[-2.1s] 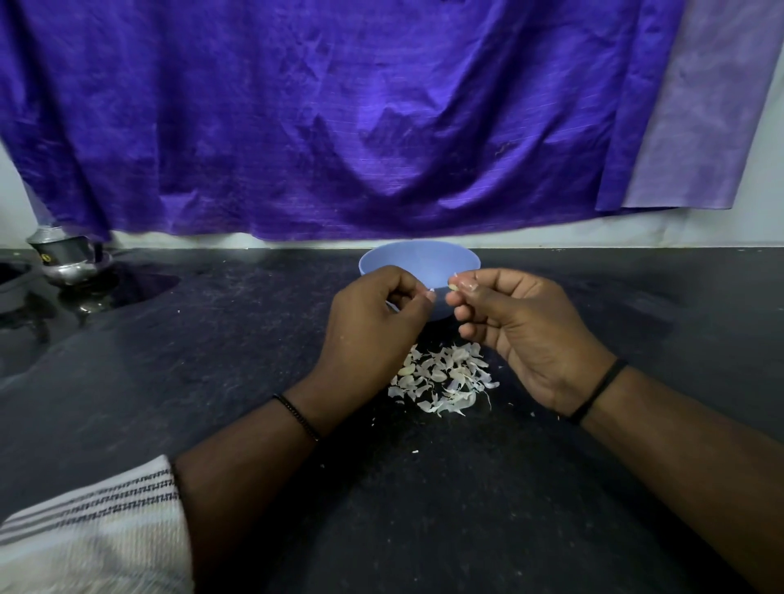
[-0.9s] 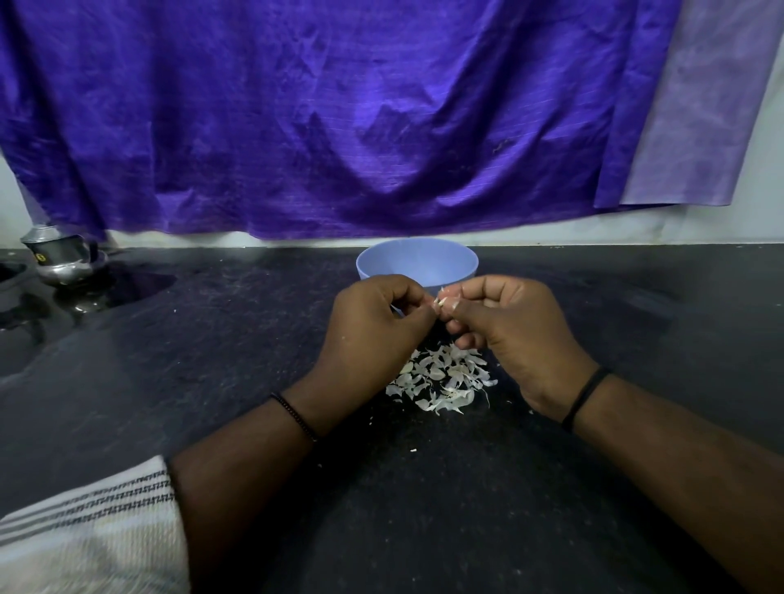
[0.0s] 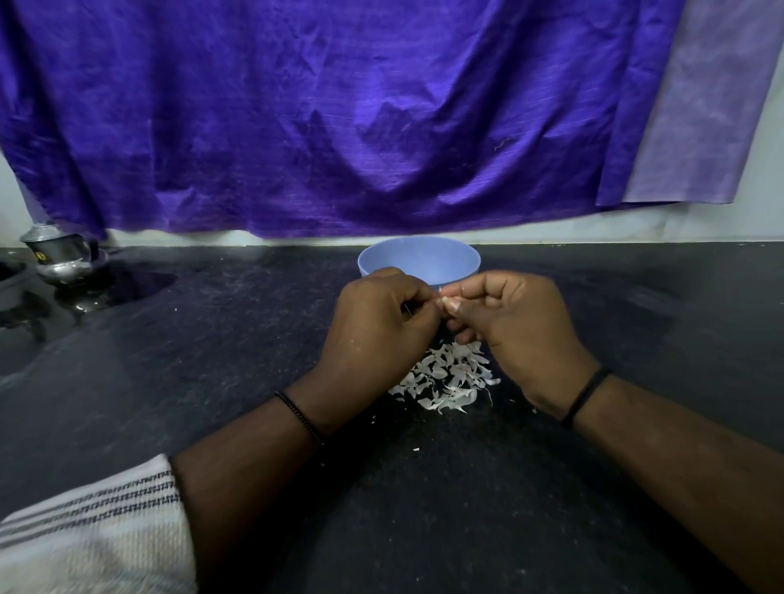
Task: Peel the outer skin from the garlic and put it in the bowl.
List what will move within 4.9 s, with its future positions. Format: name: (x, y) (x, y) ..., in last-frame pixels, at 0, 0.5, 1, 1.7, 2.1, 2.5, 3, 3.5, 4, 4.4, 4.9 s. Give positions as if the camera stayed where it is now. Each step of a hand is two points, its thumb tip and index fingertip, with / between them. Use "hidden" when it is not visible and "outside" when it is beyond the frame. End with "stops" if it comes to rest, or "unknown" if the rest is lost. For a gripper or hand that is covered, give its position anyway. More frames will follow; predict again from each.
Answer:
small garlic clove: (442, 300) (440, 299) (444, 298) (440, 300) (440, 298) (457, 293) (443, 294) (456, 277) hidden hidden hidden
left hand: (435, 299)/(442, 302) (431, 296)/(433, 305) (430, 296)/(434, 308) (428, 298)/(431, 310) (428, 298)/(433, 311) (419, 290)/(419, 307) (430, 298)/(434, 312) (420, 315)/(417, 332) (416, 324)/(414, 338) (415, 323)/(412, 336) (408, 327)/(396, 331)
right hand: (446, 304)/(440, 296) (443, 300)/(439, 295) (445, 300)/(439, 293) (443, 301)/(441, 300) (440, 308)/(443, 298) (459, 300)/(447, 284) (450, 297)/(445, 292) (456, 283)/(458, 279) (436, 227)/(430, 231) (448, 254)/(454, 258) (426, 350)/(430, 350)

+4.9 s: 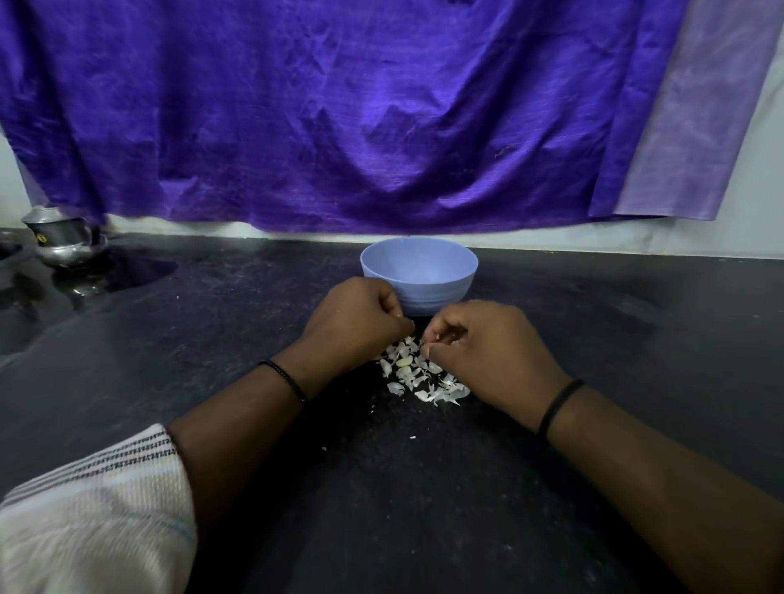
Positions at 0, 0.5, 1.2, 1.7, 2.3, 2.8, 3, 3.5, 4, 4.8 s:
small garlic clove: (404, 361) (403, 362) (447, 301) (451, 303) (447, 313) (446, 301) (446, 294) (456, 292) (457, 302) (447, 291)
left hand: (407, 324)/(396, 327) (403, 320)/(395, 316) (438, 302)/(437, 308) (442, 307)/(451, 305) (438, 314)/(444, 318) (429, 309)/(439, 313) (436, 302)/(444, 308) (441, 300)/(450, 295) (446, 300)/(453, 293) (436, 283)/(440, 290)
right hand: (424, 346)/(428, 346) (400, 360)/(397, 353) (450, 304)/(449, 297) (457, 293)/(453, 296) (448, 299)/(446, 307) (448, 290)/(445, 294) (450, 285)/(446, 288) (455, 285)/(447, 288) (449, 296)/(446, 301) (450, 281)/(435, 288)

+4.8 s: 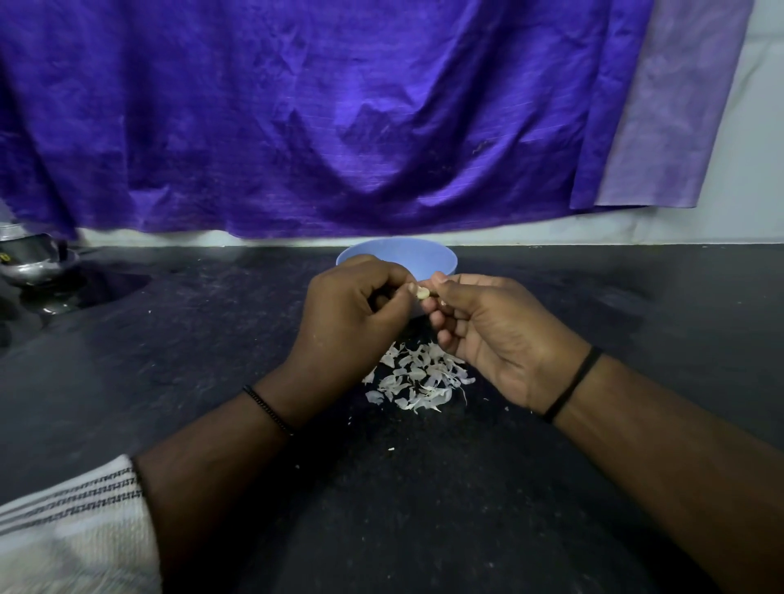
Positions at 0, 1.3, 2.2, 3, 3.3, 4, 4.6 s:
left hand: (410, 286)/(415, 293) (384, 279)/(374, 314) (415, 300)/(422, 294) (414, 296)/(418, 298) (413, 292)/(413, 299) (413, 297)/(411, 310) (406, 300)/(409, 306)
right hand: (426, 282)/(411, 290) (420, 304)/(417, 289) (425, 296)/(428, 280) (427, 294)/(423, 295) (424, 297)/(420, 293) (424, 302)/(417, 299) (425, 297)/(418, 292)

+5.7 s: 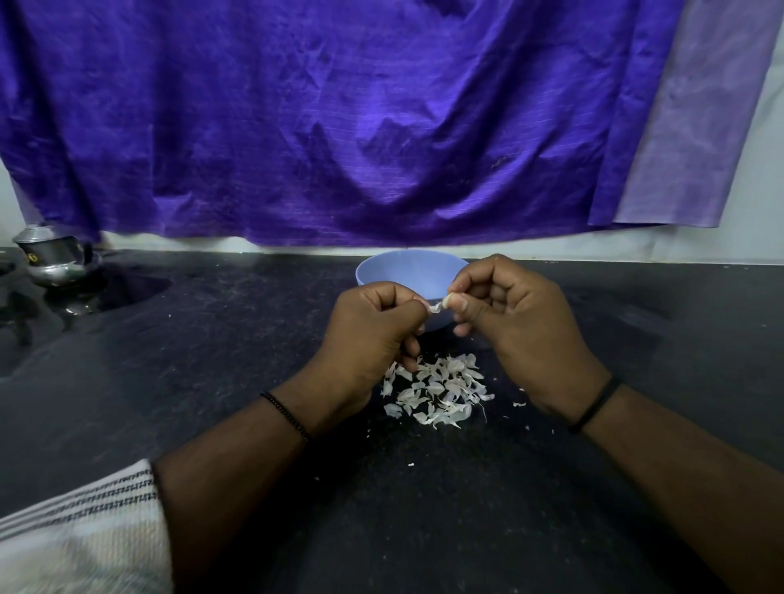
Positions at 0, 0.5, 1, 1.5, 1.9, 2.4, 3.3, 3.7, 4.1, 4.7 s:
small garlic clove: (446, 301) (450, 292) (445, 298) (443, 315) (442, 315) (442, 312) (436, 306) (429, 310) (434, 315) (454, 302)
left hand: (418, 313)/(423, 321) (428, 299)/(420, 325) (439, 305)/(440, 300) (430, 309)/(434, 317) (429, 308)/(435, 314) (429, 300)/(435, 311) (422, 298)/(429, 313) (413, 299)/(423, 309) (421, 302)/(428, 315) (406, 308)/(408, 332)
right hand: (449, 302)/(450, 293) (456, 295)/(455, 285) (450, 307)/(446, 293) (445, 315)/(454, 282) (446, 314)/(458, 287) (449, 313)/(465, 286) (437, 312)/(443, 280) (447, 310)/(447, 280) (435, 320)/(446, 284) (449, 309)/(448, 298)

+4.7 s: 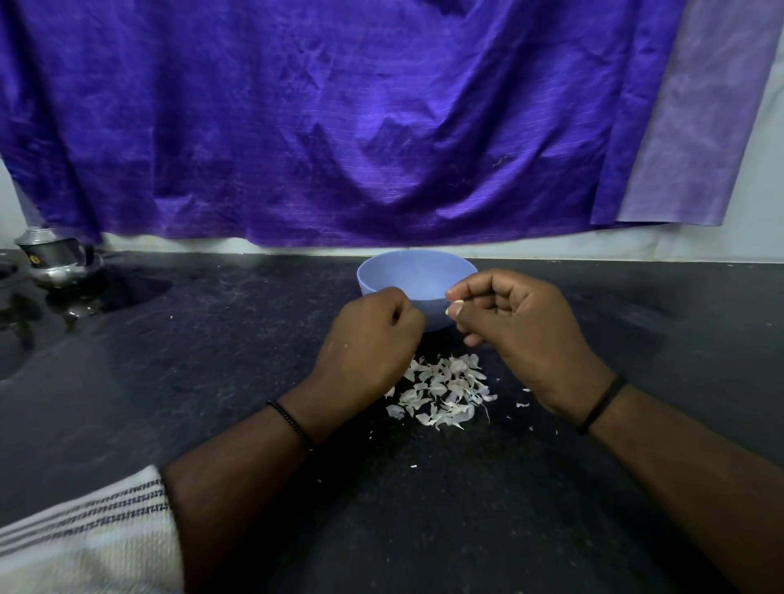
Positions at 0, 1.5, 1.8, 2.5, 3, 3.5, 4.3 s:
left hand: (408, 308)/(410, 333) (428, 318)/(409, 348) (427, 320)/(409, 347) (427, 318)/(409, 344) (427, 318)/(409, 346) (427, 319)/(409, 346) (424, 328)/(425, 335)
right hand: (451, 310)/(450, 298) (464, 335)/(467, 348) (467, 353)/(453, 344) (451, 370)/(452, 359) (462, 361)/(458, 360) (481, 348)/(471, 344) (455, 375)/(451, 367)

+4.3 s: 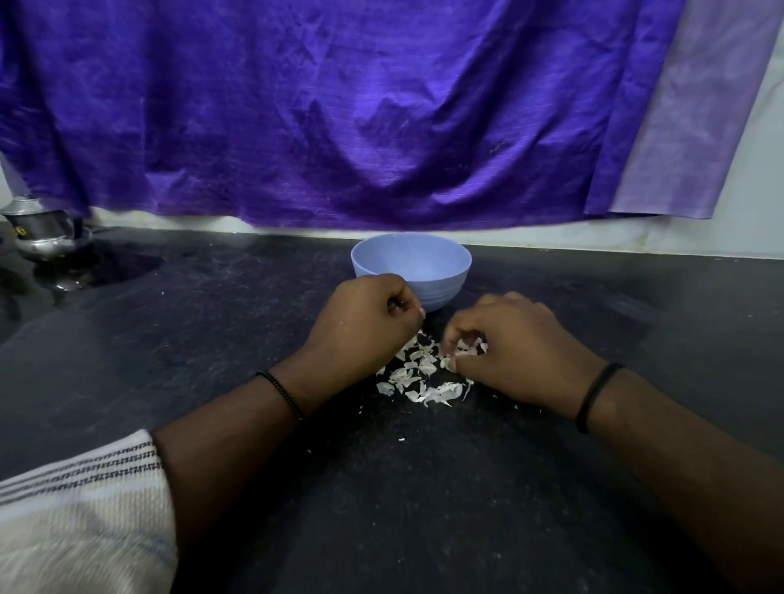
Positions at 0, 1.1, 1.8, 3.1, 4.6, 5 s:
small garlic clove: (447, 361) (441, 299) (444, 302) (439, 306) (446, 305) (441, 301)
left hand: (416, 309)/(417, 315) (438, 302)/(437, 326) (436, 305)/(436, 308) (427, 308)/(430, 317) (427, 302)/(433, 306) (428, 294)/(432, 299)
right hand: (445, 355)/(441, 348) (448, 304)/(442, 298) (448, 301)/(448, 305) (452, 307)/(445, 309) stops

